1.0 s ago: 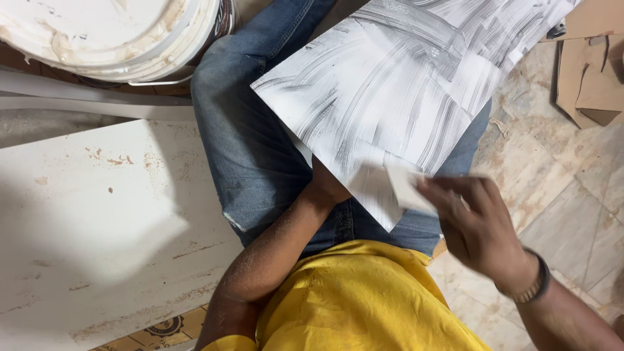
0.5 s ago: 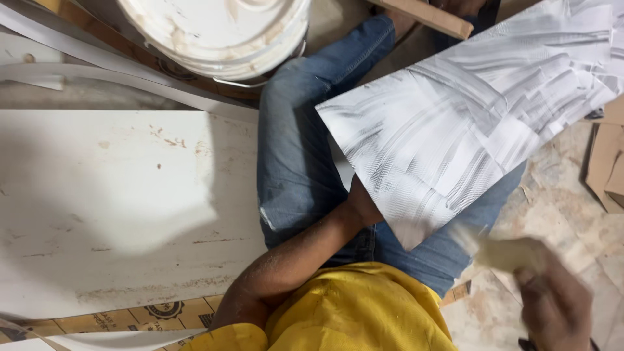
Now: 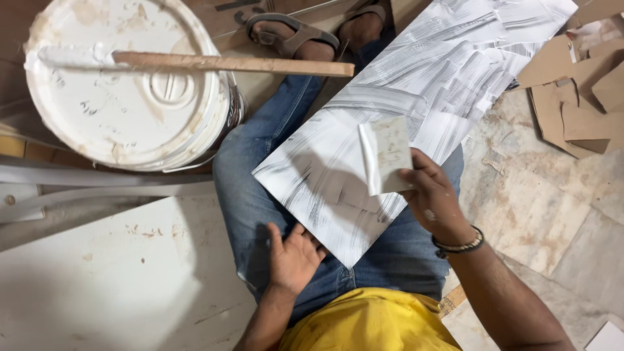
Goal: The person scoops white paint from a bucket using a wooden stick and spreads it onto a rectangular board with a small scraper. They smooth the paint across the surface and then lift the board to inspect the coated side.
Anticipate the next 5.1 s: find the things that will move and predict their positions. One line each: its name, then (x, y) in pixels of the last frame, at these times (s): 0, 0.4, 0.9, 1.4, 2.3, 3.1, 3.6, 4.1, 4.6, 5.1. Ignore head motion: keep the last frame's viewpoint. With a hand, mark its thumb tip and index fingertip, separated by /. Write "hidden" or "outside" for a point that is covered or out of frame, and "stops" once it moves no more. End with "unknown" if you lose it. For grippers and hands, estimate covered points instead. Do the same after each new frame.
rectangular board coated in white paint: (417, 112) (426, 114) (422, 108) (424, 99) (410, 92) (419, 111) (419, 111) (432, 105) (443, 129) (520, 157)
small flat scraper: (386, 155) (411, 134) outside (477, 11) (407, 125) (217, 183) (146, 108) (182, 127) stops
left hand: (268, 221)/(317, 206) (279, 222)/(303, 209) (284, 214)/(293, 205) (289, 212)/(292, 208) (286, 212)/(293, 200) (237, 191)/(241, 190) (130, 131)/(131, 130) (298, 252)/(295, 237) (309, 231)/(317, 218) (306, 210)/(323, 205)
right hand: (405, 171)/(391, 152) (419, 155)/(409, 134) outside outside (426, 138)/(407, 123) (321, 186)/(312, 167) (499, 148)/(485, 140) (508, 103)/(490, 95) (507, 103)/(492, 89) outside

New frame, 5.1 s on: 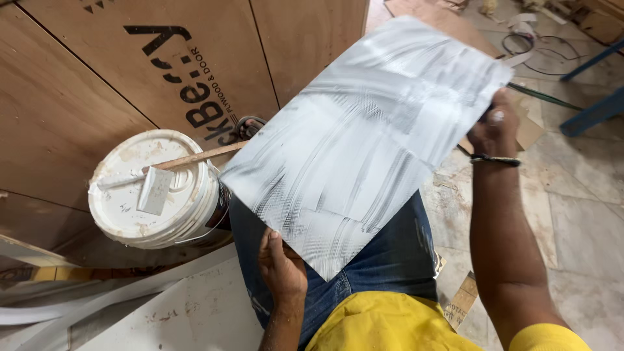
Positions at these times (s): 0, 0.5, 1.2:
rectangular board coated in white paint: (371, 132) (547, 69) outside
left hand: (274, 235)/(288, 229) (323, 139)/(338, 126) (492, 41)/(502, 49)
right hand: (502, 84)/(480, 75) outside outside

